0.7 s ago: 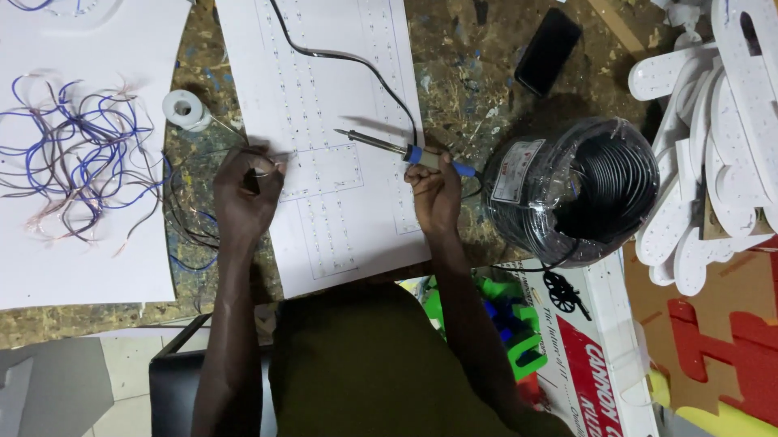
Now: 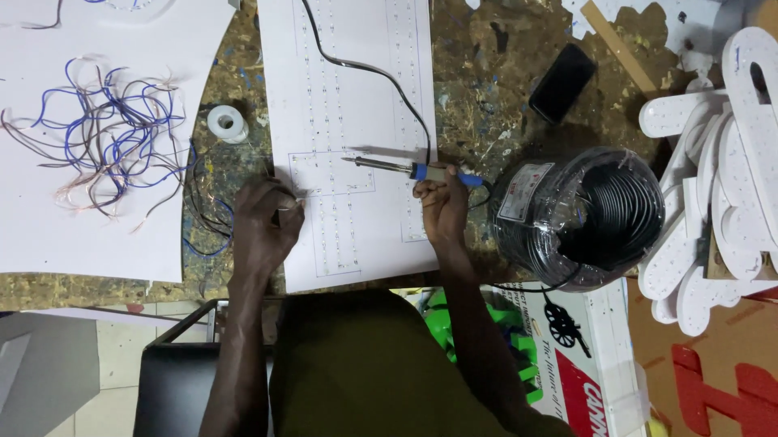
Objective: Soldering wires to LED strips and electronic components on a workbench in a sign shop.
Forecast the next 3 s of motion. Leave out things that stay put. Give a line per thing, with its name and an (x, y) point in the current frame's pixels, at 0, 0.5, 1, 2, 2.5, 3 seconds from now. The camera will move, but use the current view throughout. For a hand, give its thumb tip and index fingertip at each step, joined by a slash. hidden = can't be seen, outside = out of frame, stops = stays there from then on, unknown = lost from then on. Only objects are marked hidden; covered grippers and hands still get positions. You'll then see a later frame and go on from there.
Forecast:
soldering iron with blue handle: (417, 171) (429, 201) (432, 204) (426, 212) (417, 211) (417, 211)
white spool of solder wire: (226, 123) (254, 165) stops
left hand: (298, 206)/(292, 209) (344, 232)/(339, 239) (345, 228)/(341, 228) (339, 221)/(334, 227) stops
right hand: (449, 173)/(436, 173) (468, 188)/(445, 193) (470, 192)/(451, 207) (456, 206)/(440, 204) (446, 206)/(436, 202) (444, 207)/(431, 210)

